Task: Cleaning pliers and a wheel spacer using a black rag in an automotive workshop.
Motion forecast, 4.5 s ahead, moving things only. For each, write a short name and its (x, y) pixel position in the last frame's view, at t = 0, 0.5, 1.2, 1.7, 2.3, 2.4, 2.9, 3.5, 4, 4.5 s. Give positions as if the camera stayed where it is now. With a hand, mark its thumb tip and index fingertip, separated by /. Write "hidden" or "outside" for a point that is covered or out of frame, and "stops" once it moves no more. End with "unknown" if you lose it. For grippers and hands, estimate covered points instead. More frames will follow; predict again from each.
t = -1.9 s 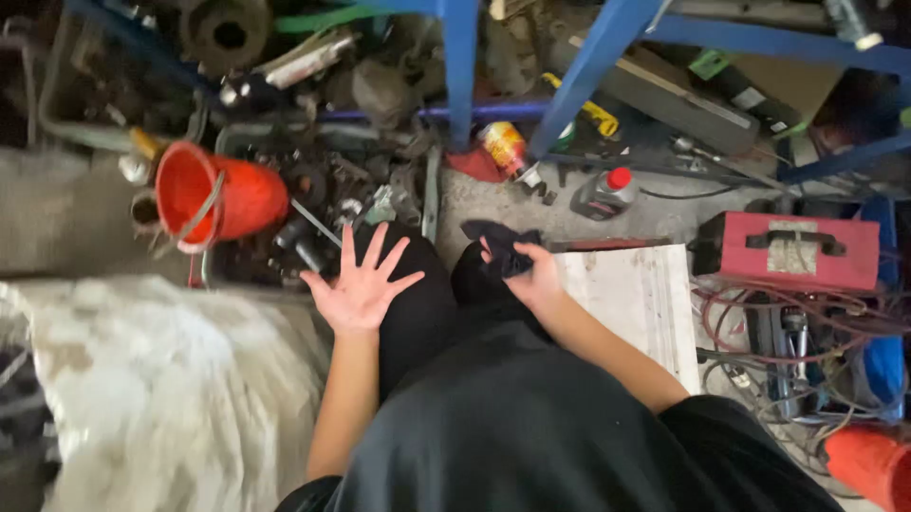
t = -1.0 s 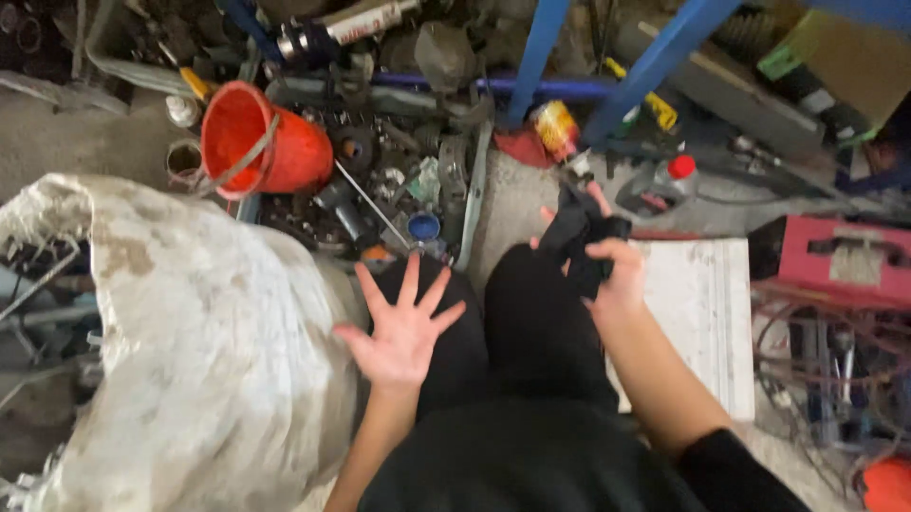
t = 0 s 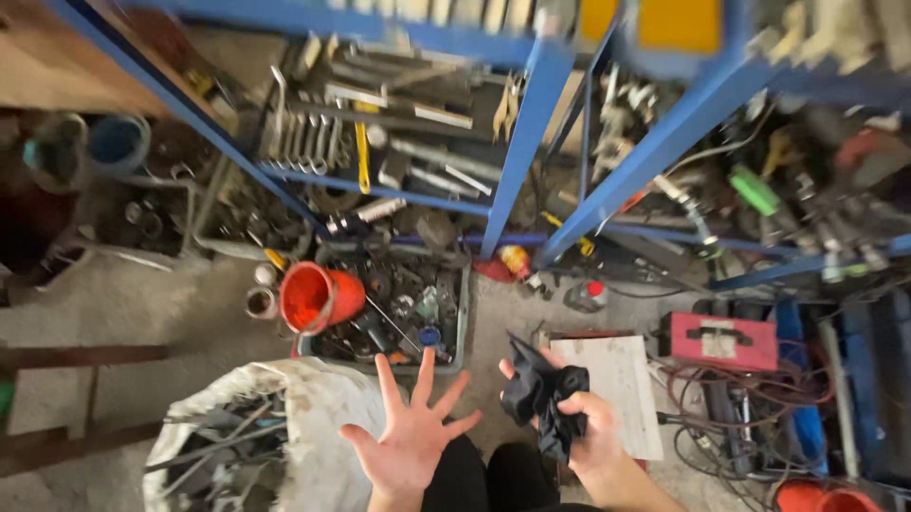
black rag: (542, 394) (524, 503) (560, 479) (807, 199) outside outside outside outside outside outside
left hand: (332, 429)/(379, 354) outside/(308, 389) (276, 387)/(418, 307) (530, 28)/(574, 5) outside outside outside outside outside outside
right hand: (569, 406)/(538, 347) outside/(524, 402) (551, 509)/(573, 389) (746, 226)/(764, 170) outside outside outside outside outside outside

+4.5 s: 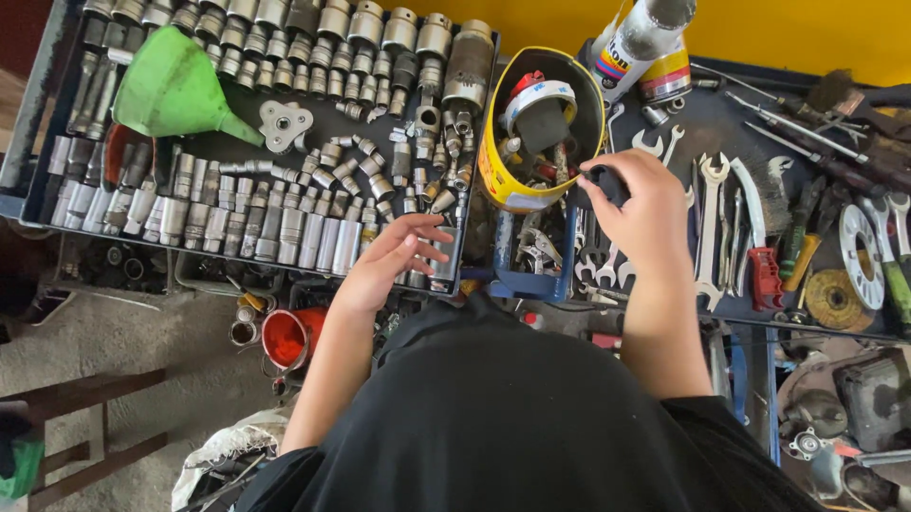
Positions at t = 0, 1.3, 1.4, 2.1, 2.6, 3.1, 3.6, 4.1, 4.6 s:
black rag: (604, 185) (503, 292) (513, 269) (544, 262) (652, 223) (538, 281) (645, 223) (518, 296) (513, 297)
thin dark metal rod: hidden hidden (483, 263) (519, 286) (516, 252) (510, 253) (503, 255) (505, 244) (479, 272)
left hand: (414, 235)/(438, 221) (472, 262)/(486, 261) (476, 274)/(485, 273) (486, 323)/(483, 321) (468, 302)/(470, 306) (500, 308)/(501, 307) (486, 291)/(491, 295) (504, 273)/(516, 266) (470, 261)/(468, 258)
right hand: (580, 187)/(592, 161) (521, 301)/(503, 261) (529, 273)/(512, 239) (548, 253)/(548, 243) (663, 221)/(659, 198) (537, 275)/(531, 261) (667, 212)/(668, 190) (501, 290)/(496, 270) (496, 309)/(502, 304)

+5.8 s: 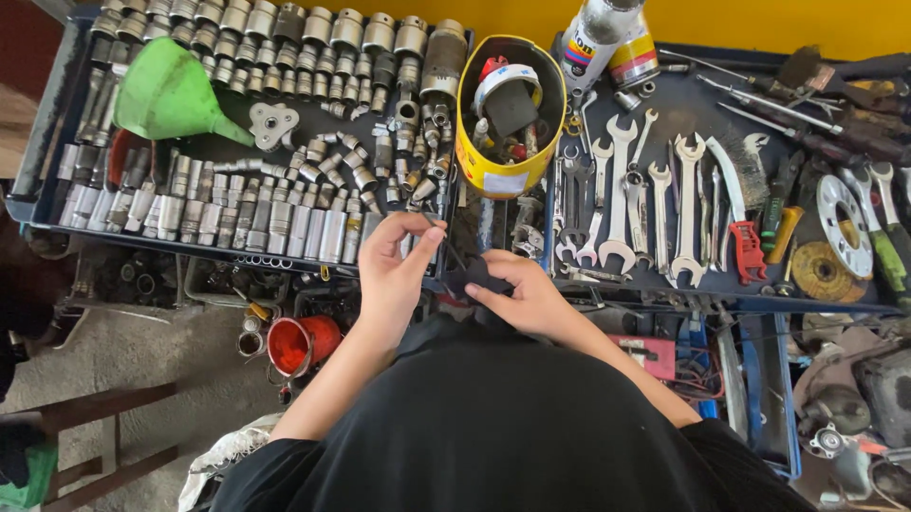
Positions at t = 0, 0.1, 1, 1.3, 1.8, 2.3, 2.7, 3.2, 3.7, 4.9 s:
black rag: (478, 280) (478, 280) (541, 248) (549, 229) (553, 259) (563, 174) (534, 246) (581, 193) (624, 101) (552, 102)
green-handled long-nose pliers: hidden hidden (543, 129) (543, 129) (543, 129) (543, 129) (543, 129) (543, 129) (543, 129) (511, 122)
thin dark metal rod: (450, 249) (456, 248) (527, 183) (525, 175) (523, 174) hidden hidden hidden hidden hidden
left hand: (436, 233)/(432, 232) (446, 228)/(443, 225) (516, 192)/(522, 178) (510, 183)/(519, 176) (498, 175)/(507, 167) (489, 164)/(497, 156) (481, 161)/(487, 149) (496, 169)/(504, 141) (446, 190)/(452, 172) (445, 189)/(455, 177)
right hand: (471, 294)/(468, 286) (470, 294)/(468, 286) (556, 229)/(536, 211) (566, 197)/(540, 189) (568, 239)/(543, 226) (602, 149)/(567, 161) (552, 234)/(532, 224) (585, 190)/(573, 173) (627, 107)/(627, 73) (540, 118)/(541, 110)

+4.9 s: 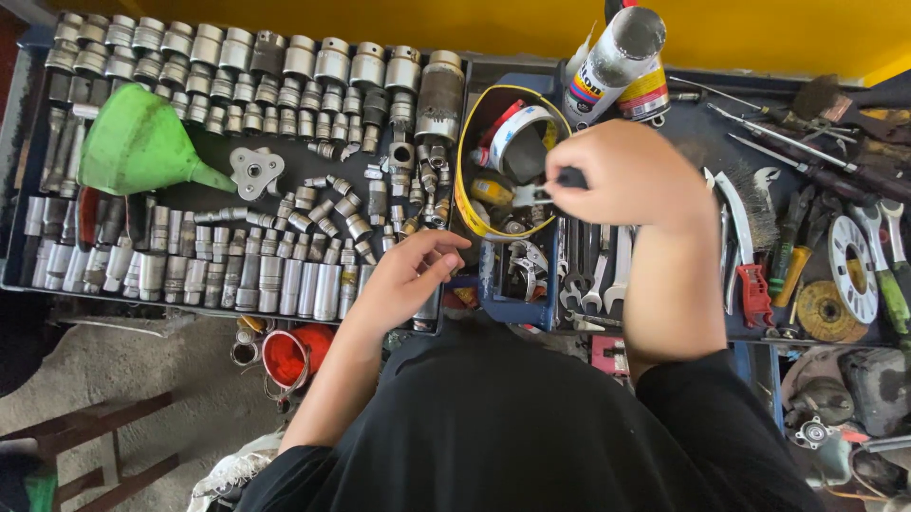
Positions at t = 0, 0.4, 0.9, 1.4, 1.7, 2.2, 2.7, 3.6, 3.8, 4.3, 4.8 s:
black rag: (572, 179) (669, 227) (666, 343) (646, 378) (657, 328) (578, 304) (618, 323) (614, 318) (587, 316) (621, 315) (676, 276)
green-handled long-nose pliers: (527, 195) (575, 214) (575, 312) (557, 341) (545, 339) (540, 322) (560, 355) (539, 355) (542, 349) (563, 360) (560, 336)
left hand: (454, 259)/(465, 243) (481, 285)/(480, 233) (528, 315)/(545, 266) (505, 357)/(510, 300) (518, 365)/(507, 310) (526, 368)/(523, 347) (544, 392)/(541, 369) (518, 401)/(534, 401) (525, 390)/(532, 393) (553, 403)/(557, 402) (557, 382)/(570, 377)
right hand: (558, 195)/(559, 185) (651, 215)/(649, 209) (653, 316)/(647, 314) (646, 343)/(622, 339) (728, 292)/(646, 280) (596, 347)/(582, 286) (612, 362)/(617, 334) (642, 358)/(622, 281) (598, 349)/(591, 297) (612, 324)/(614, 289) (686, 277)/(686, 251)

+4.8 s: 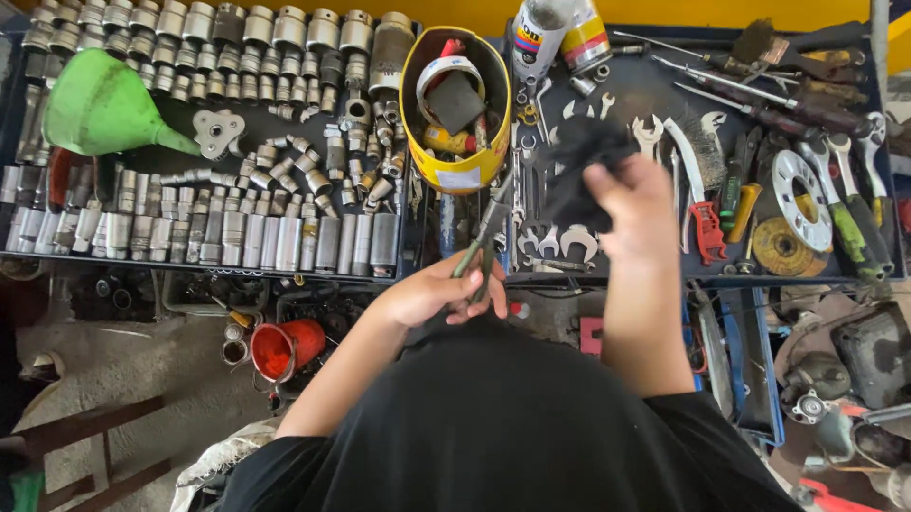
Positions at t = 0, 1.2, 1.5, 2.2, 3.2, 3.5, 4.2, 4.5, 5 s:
black rag: (587, 171) (546, 269) (553, 289) (526, 290) (519, 285) (516, 288) (523, 286) (523, 282) (530, 278)
green-handled long-nose pliers: (485, 236) (527, 273) (537, 281) (519, 270) (513, 248) (501, 244) (510, 240) (512, 230) (525, 234)
left hand: (481, 273)/(499, 276) (518, 327)/(540, 314) (528, 333)/(546, 325) (515, 320)/(520, 302) (481, 299)/(483, 291) (495, 304)/(484, 296) (496, 271)/(493, 254) (501, 260)/(494, 249) (512, 265)/(508, 248)
right hand: (594, 168)/(593, 146) (562, 275)/(560, 242) (543, 292)/(538, 273) (515, 304)/(512, 291) (520, 276)/(523, 252) (501, 278)/(512, 247) (514, 274)/(508, 250) (530, 253)/(511, 261) (536, 265)/(520, 243)

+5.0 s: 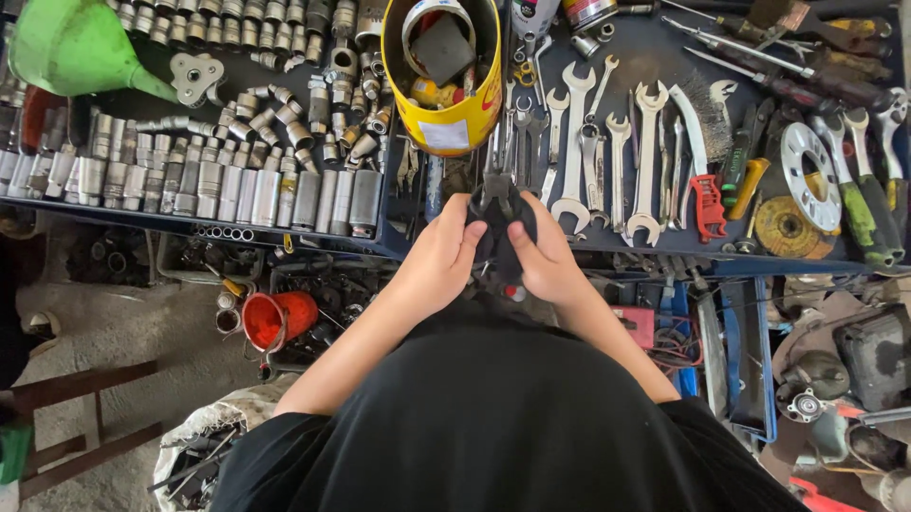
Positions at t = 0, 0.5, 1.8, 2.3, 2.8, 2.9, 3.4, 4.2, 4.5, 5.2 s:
black rag: (501, 239) (517, 224) (498, 249) (492, 245) (476, 249) (472, 248) (441, 237) (377, 248) (369, 247) (344, 271)
green-handled long-nose pliers: (498, 192) (517, 163) (490, 188) (490, 184) (480, 192) (476, 192) (444, 178) (375, 174) (371, 195) (332, 181)
left hand: (481, 222)/(478, 204) (479, 228)/(488, 229) (475, 259)/(468, 223) (466, 244)/(458, 207) (455, 229)/(455, 213) (449, 228)/(450, 214) (412, 218)/(416, 212) (348, 216)/(344, 205) (341, 246)/(338, 228) (309, 226)/(320, 223)
right hand: (509, 226)/(496, 204) (540, 195)/(522, 175) (514, 214)/(500, 197) (510, 215)/(501, 192) (486, 224)/(490, 201) (478, 226)/(484, 204) (447, 217)/(446, 197) (395, 221)/(389, 215) (377, 213)/(372, 195) (343, 262)/(345, 245)

